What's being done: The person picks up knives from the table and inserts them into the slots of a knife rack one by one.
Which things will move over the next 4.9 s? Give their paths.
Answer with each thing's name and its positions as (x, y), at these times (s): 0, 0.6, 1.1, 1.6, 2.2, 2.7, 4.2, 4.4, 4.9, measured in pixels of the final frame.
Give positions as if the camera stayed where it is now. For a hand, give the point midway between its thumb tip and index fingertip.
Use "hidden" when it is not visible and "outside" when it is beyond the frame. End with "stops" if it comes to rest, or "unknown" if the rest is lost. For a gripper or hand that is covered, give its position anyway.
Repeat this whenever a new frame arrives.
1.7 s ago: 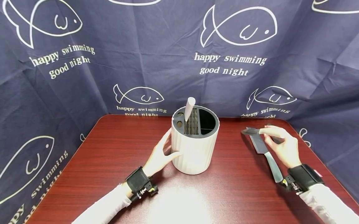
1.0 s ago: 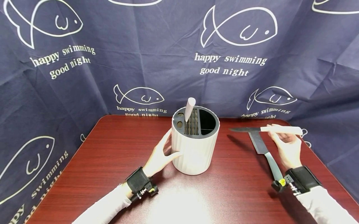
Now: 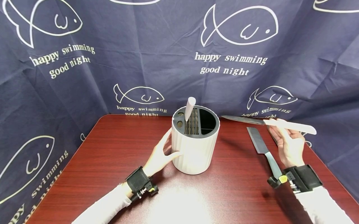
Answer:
pointed knife with cream handle: (268, 123) (265, 117) (260, 114) (252, 113) (246, 113) (243, 112) (237, 107) (236, 107) (231, 105)
right hand: (278, 122) (276, 117) (271, 114) (264, 113) (258, 113) (255, 110) (242, 105) (240, 106) (235, 105)

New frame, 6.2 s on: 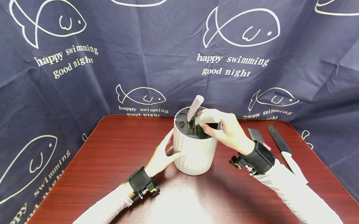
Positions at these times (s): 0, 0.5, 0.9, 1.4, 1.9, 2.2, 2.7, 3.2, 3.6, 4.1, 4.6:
pointed knife with cream handle: (204, 118) (199, 123) stops
right hand: (199, 122) (194, 127) (193, 127) (197, 130) (213, 130) (226, 131) (241, 135) (255, 141) (262, 148) (269, 155) (272, 158)

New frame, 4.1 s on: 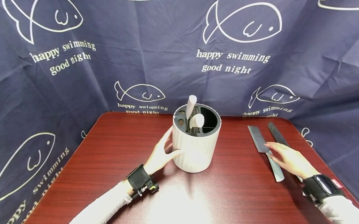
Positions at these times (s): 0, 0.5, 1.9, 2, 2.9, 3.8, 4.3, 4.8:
cleaver with pale blue handle: (266, 151) (266, 151) (266, 151) (267, 151) (267, 150) (269, 145) (273, 142) (275, 141)
right hand: (268, 152) (272, 156) (275, 167) (275, 167) (273, 165) (273, 156) (278, 152) (282, 149)

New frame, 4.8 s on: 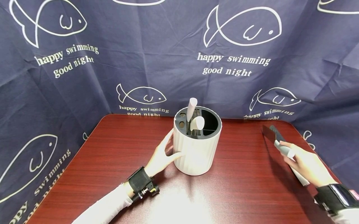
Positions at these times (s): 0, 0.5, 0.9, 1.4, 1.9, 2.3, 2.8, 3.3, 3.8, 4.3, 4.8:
cleaver with pale blue handle: (277, 143) (277, 142) (277, 141) (277, 138) (278, 136) (278, 134) (278, 131) (277, 126) (276, 121) (273, 117) (265, 116)
right hand: (283, 151) (285, 149) (286, 147) (286, 143) (290, 139) (292, 138) (297, 136) (299, 130) (299, 125) (296, 122) (288, 119)

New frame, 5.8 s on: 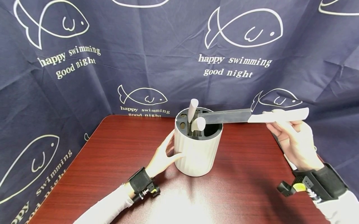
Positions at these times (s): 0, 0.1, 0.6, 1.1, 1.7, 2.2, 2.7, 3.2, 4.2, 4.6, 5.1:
cleaver with pale blue handle: (253, 116) (253, 116) (251, 115) (248, 109) (244, 104) (245, 104) (239, 99) (235, 96) (214, 110) (212, 111) (208, 115)
right hand: (277, 117) (277, 116) (274, 114) (267, 105) (261, 99) (262, 100) (255, 91) (248, 85) (215, 110) (211, 114) (207, 119)

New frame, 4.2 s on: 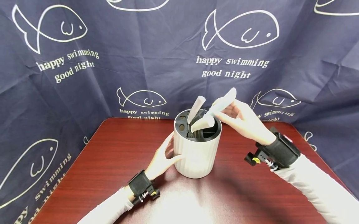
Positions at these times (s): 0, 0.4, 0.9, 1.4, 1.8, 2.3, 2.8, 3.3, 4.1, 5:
cleaver with pale blue handle: (212, 111) (210, 112) (206, 116) (206, 116) (204, 116) (202, 116) (197, 115) stops
right hand: (213, 111) (209, 115) (206, 120) (205, 119) (203, 118) (202, 119) (208, 116) (223, 118) (261, 126) (285, 142)

